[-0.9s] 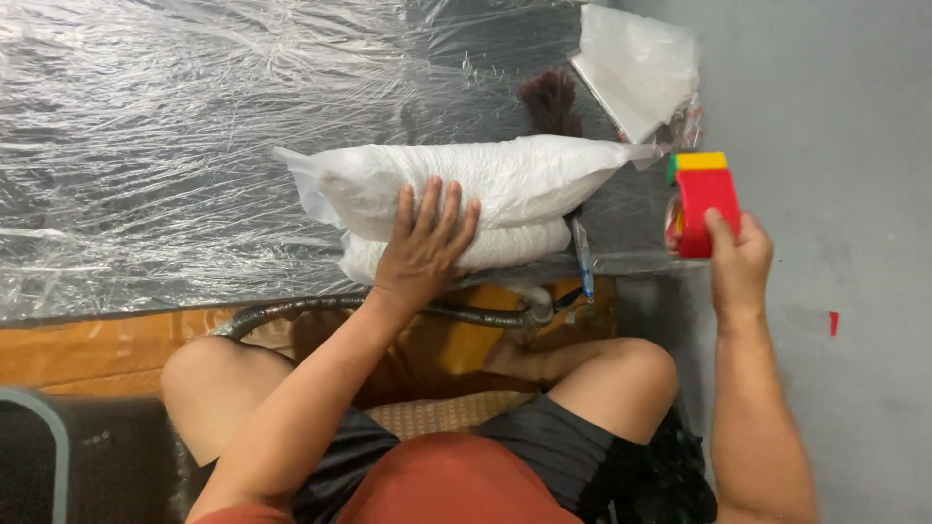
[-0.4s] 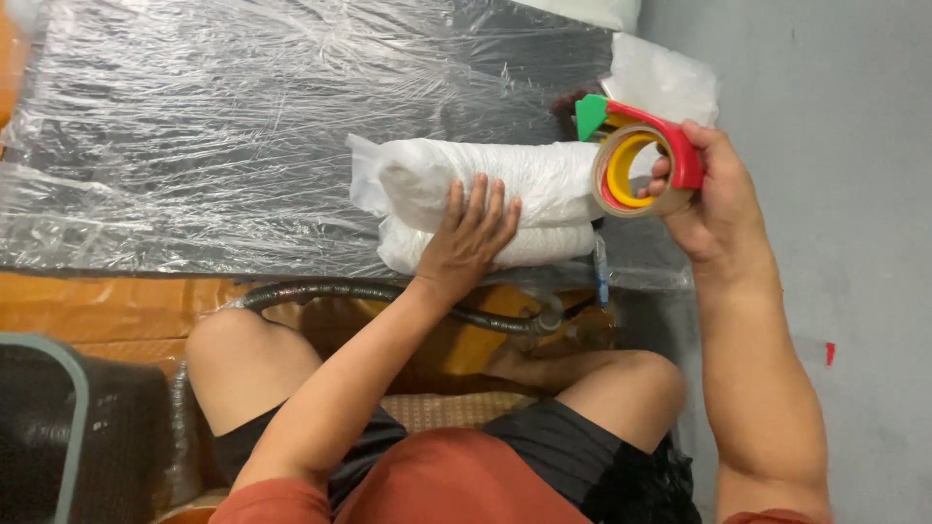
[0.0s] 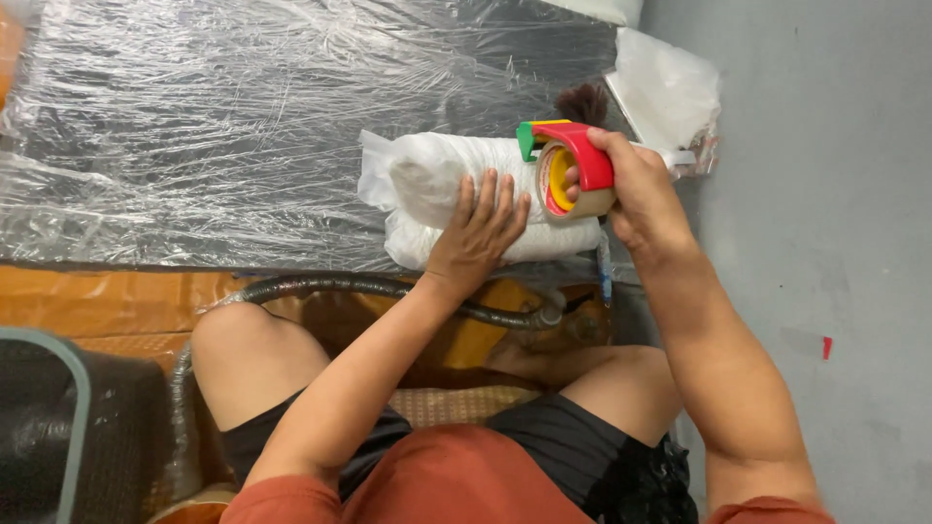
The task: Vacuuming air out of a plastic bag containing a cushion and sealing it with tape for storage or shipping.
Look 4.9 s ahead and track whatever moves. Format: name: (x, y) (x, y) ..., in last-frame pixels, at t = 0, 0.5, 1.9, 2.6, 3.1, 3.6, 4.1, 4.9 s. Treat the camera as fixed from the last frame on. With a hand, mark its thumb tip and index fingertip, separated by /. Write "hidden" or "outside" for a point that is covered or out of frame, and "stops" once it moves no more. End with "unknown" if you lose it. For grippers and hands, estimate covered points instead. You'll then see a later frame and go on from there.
red and yellow tape dispenser: (571, 169) (557, 175) (550, 182) (560, 216) (552, 286) (547, 345) (540, 342) (494, 381)
white plastic-bagged cushion bundle: (492, 195) (493, 197) (495, 199) (501, 201) (508, 197) (509, 205) (524, 213) (520, 219)
left hand: (502, 249)/(525, 194) (502, 234)/(527, 195) (515, 244)/(515, 185) (510, 225)/(520, 181) (511, 257)/(535, 179) (507, 271)/(536, 191) (511, 251)/(546, 223) (520, 281)/(547, 227)
right hand: (598, 129)/(592, 151) (570, 131)/(566, 157) (557, 156)/(551, 174) (565, 211)/(555, 227) (559, 300)/(548, 310) (558, 354)/(544, 362) (537, 348)/(528, 362) (504, 366)/(499, 382)

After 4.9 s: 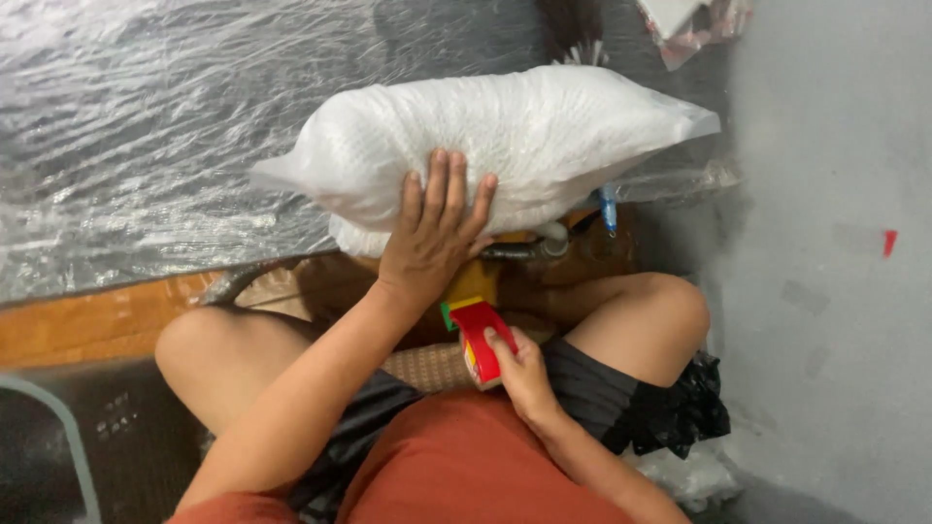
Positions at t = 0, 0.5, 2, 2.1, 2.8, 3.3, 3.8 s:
red and yellow tape dispenser: (479, 339) (690, 167) (661, 174) stops
white plastic-bagged cushion bundle: (466, 157) (461, 157) (451, 160) (455, 162) (446, 135) (452, 121) (446, 121)
left hand: (487, 228)/(494, 166) (482, 230)/(484, 164) (482, 238)/(472, 161) (482, 234)/(470, 154) (491, 203)/(461, 95) (504, 200)/(468, 94) (532, 132)/(472, 45)
right hand: (489, 321)/(487, 337) (674, 170)/(691, 187) (444, 6)/(476, 3) (445, 17)/(475, 26) (471, 205)/(524, 147) (467, 206)/(526, 148) (433, 206)/(484, 148)

